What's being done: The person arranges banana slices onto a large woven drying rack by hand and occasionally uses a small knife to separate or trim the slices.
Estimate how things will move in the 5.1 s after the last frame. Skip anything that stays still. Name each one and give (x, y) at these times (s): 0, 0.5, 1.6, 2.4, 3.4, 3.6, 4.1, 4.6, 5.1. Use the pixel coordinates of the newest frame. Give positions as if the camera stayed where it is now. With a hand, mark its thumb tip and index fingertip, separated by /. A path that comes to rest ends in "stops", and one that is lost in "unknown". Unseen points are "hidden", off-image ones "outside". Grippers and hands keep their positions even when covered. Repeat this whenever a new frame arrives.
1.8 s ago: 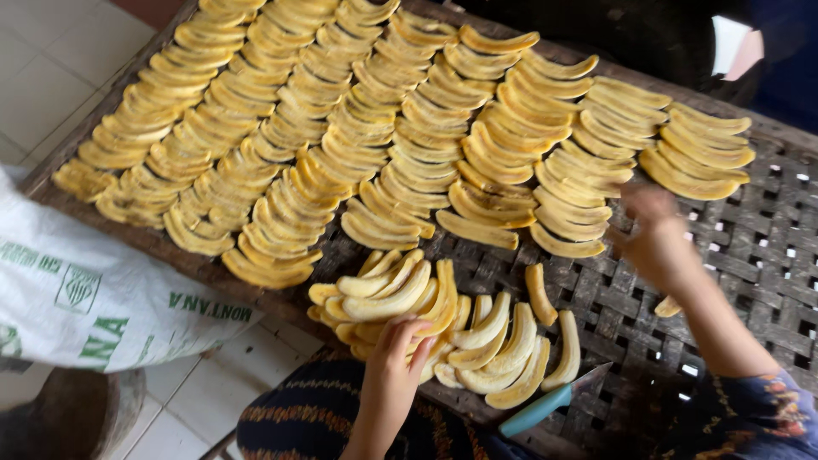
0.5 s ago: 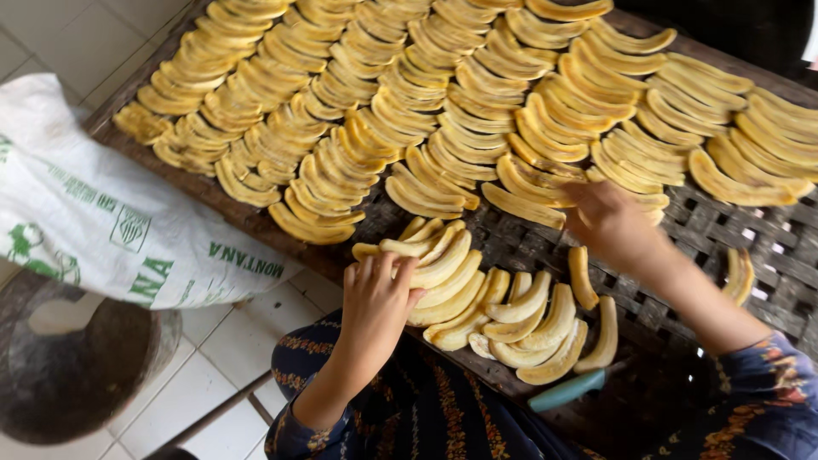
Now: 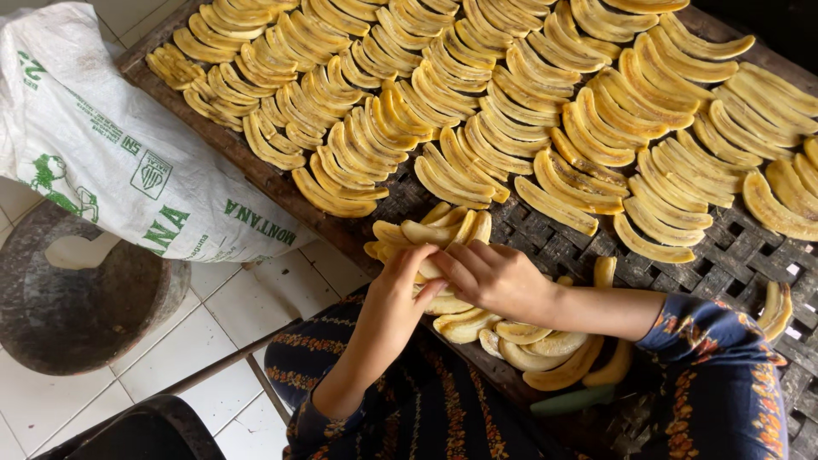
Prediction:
broad banana slice: (441, 245) (767, 222) outside stops
long banana slice: hidden (465, 250) (574, 299) (747, 236) (777, 249) stops
long banana slice: hidden hidden hidden hidden hidden (463, 280) (536, 257) (714, 288) (737, 281)
left hand: (444, 281)/(431, 246) (452, 283)/(434, 249) (545, 340)/(531, 284) (471, 292)/(457, 254) (464, 295)/(446, 263) (442, 289)/(428, 266) (442, 296)/(423, 265) (441, 303)/(424, 271) (434, 301)/(415, 270)
right hand: (450, 284)/(444, 251) (795, 226)/(788, 212) (604, 292)/(592, 267) (765, 210)/(797, 167) (540, 277)/(528, 247) (454, 287)/(439, 254) (538, 244)/(533, 233) (745, 309)/(758, 277) (745, 306)/(749, 268)

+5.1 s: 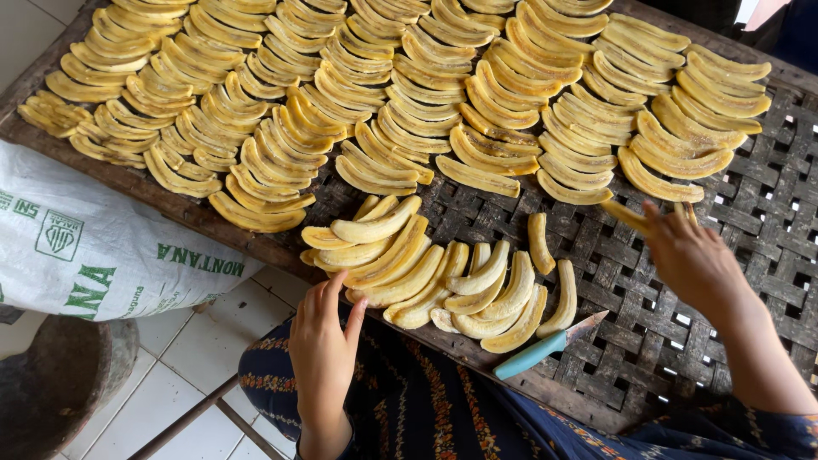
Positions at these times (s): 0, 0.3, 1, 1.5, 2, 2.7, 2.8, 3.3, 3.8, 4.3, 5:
long banana slice: (631, 217) (641, 208) (630, 192) (646, 195) (654, 206) stops
thin banana slice: (686, 213) (686, 213) (686, 213) (686, 213) (729, 245) (519, 228) (523, 228) (551, 203) (551, 198) (559, 203) (559, 203)
short banana piece: (539, 243) (539, 243) (539, 243) (539, 243) (539, 243) (539, 243) (539, 243) (539, 243) (539, 243) (537, 236) (653, 288)
left hand: (364, 298)/(340, 272) (363, 303)/(340, 275) (340, 304)/(324, 289) (339, 306)/(325, 291) (333, 307)/(321, 294) (337, 311)/(327, 297) (339, 313)/(327, 298) (342, 313)/(331, 299) (349, 313)/(339, 298) (362, 302)/(351, 284) (376, 247)/(352, 236)
right hand: (651, 239)/(647, 204) (664, 227)/(662, 193) (658, 214)/(666, 185) (669, 222)/(707, 186) (733, 251)/(738, 239) (574, 241)/(561, 211) (564, 232)/(553, 210) (587, 217)/(589, 202) (563, 214)/(576, 218) (546, 254)/(545, 215) (487, 280)/(470, 246)

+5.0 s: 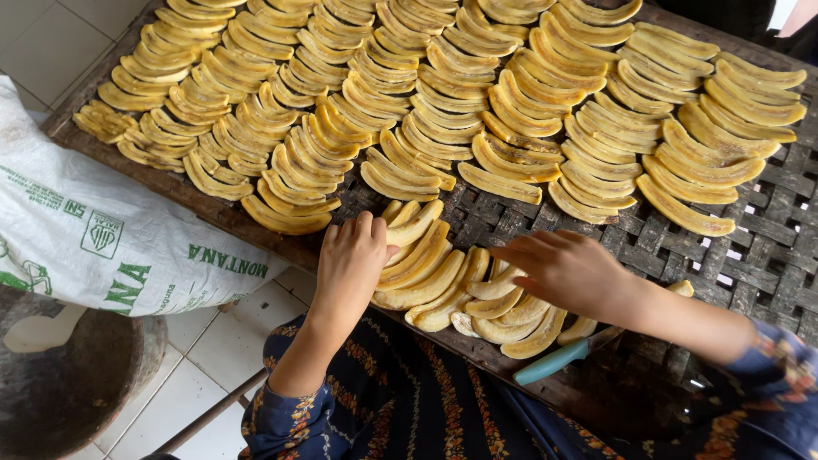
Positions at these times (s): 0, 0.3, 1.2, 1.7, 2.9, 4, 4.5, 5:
pale curved banana slice: (413, 226) (413, 213) (715, 252) (687, 236) (688, 226) stops
yellow banana slice: hidden hidden (399, 214) (403, 208) (508, 205) (491, 197) stops
yellow banana slice: hidden hidden (414, 224) (414, 224) hidden (488, 219) (481, 214) (494, 214)
left hand: (397, 247)/(374, 236) (406, 244)/(380, 233) (407, 251)/(393, 220) (418, 247)/(401, 225) (475, 196)/(490, 180) (445, 208)/(465, 185) (400, 261)/(383, 221) (376, 264)/(374, 242)
right hand: (507, 283)/(490, 248) (398, 256)/(394, 220) (731, 252)/(728, 243) (696, 253)/(712, 240) (671, 254)/(685, 224) (520, 235)/(509, 195) (521, 236)/(517, 191) (458, 272)/(446, 247)

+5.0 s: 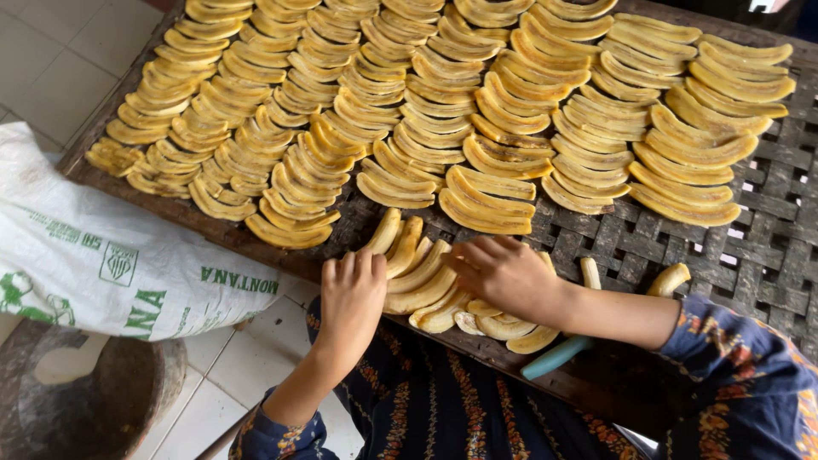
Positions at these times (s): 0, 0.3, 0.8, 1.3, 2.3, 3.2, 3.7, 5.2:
golden banana slice: (404, 248) (417, 234) (695, 224) (733, 213) stops
golden banana slice: hidden hidden hidden hidden (645, 250) (683, 241) (698, 229) (698, 229)
pale banana slice: (382, 234) (391, 226) (396, 237) (395, 233) (633, 224) (609, 229) (601, 217) (611, 210)
pale curved banana slice: (506, 278) (506, 278) (506, 278) (506, 278) (506, 278) (506, 278) (506, 278) (533, 266)
left hand: (375, 277)/(372, 256) (434, 267)/(427, 250) (400, 261)/(379, 236) (398, 246)/(379, 232) (646, 235)/(650, 199) (583, 190)/(593, 200) (592, 222)/(587, 210) (524, 298)/(504, 273)
right hand: (456, 278)/(442, 255) (435, 270)/(428, 241) (716, 223)/(699, 232) (734, 217)/(796, 184) (658, 248)/(648, 234) (735, 259)/(758, 232) (625, 255)/(614, 213) (596, 298)/(597, 283)

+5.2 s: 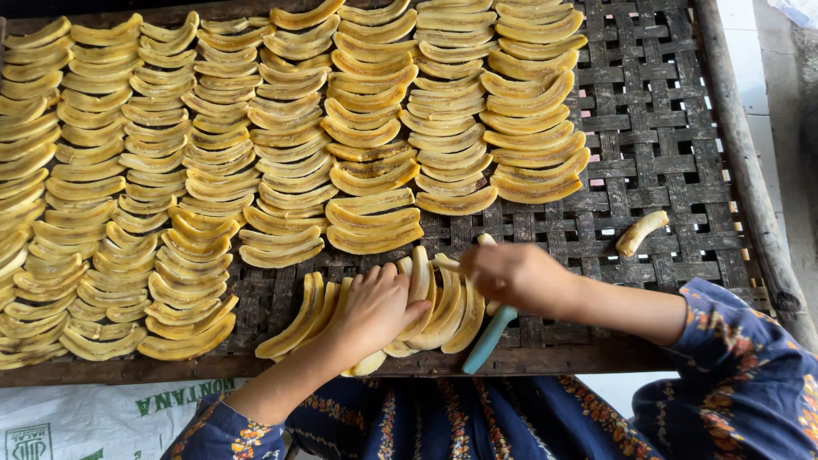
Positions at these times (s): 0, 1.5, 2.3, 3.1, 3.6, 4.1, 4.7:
pale curved banana slice: (419, 275) (459, 219) stops
slender pale banana slice: (487, 243) (494, 288) (546, 204) stops
pale narrow banana slice: hidden (428, 257) (456, 251) (456, 241) (553, 116) (613, 2) outside
left hand: (424, 307)/(400, 289) (432, 283)/(414, 265) (433, 267)/(436, 240) (450, 249)/(444, 237) (414, 265)/(405, 236) (401, 335)/(374, 293) (399, 317)/(396, 290)
right hand: (478, 286)/(474, 271) (510, 282)/(488, 270) (557, 214)/(553, 185) (516, 248)/(510, 216) (544, 133)/(533, 146) outside/(598, 1) (463, 270)/(422, 240)

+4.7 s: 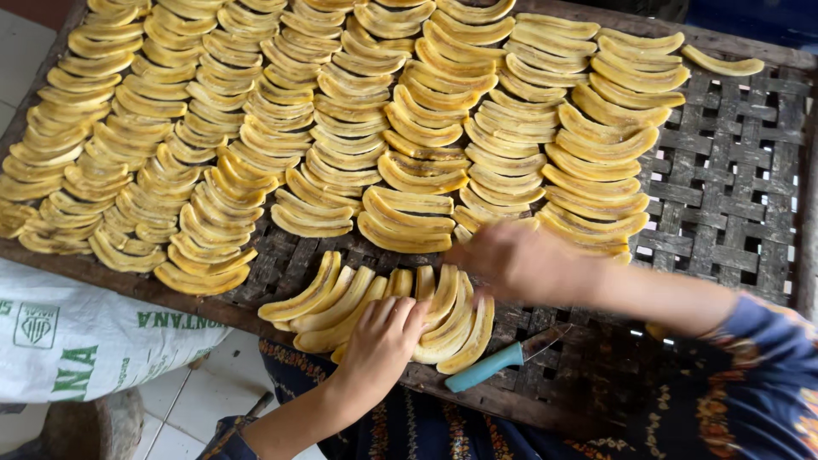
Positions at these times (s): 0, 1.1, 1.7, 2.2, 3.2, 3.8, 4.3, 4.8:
pale banana slice: (441, 298) (721, 73) (769, 63) stops
pale banana slice: hidden (475, 303) (505, 322) (724, 77) (760, 80) stops
flat banana slice: (473, 339) (473, 339) (473, 339) (473, 339) (477, 338) (717, 98) (721, 97) (751, 92)
small pale banana slice: hidden hidden hidden hidden hidden (472, 321) (472, 321) (492, 318)
left hand: (416, 327)/(420, 300) (464, 338)/(446, 318) (493, 338)/(485, 312) (482, 350)/(480, 307) (429, 364)/(439, 339) (431, 344)/(446, 325) (438, 344)/(449, 325) (486, 335)/(474, 321)
right hand: (492, 300)/(459, 260) (736, 72)/(738, 73) (492, 337)/(485, 309) (728, 85)/(742, 83) (496, 330)/(479, 320) (735, 111)/(738, 96) (739, 110)/(724, 96) (545, 289)/(534, 251)

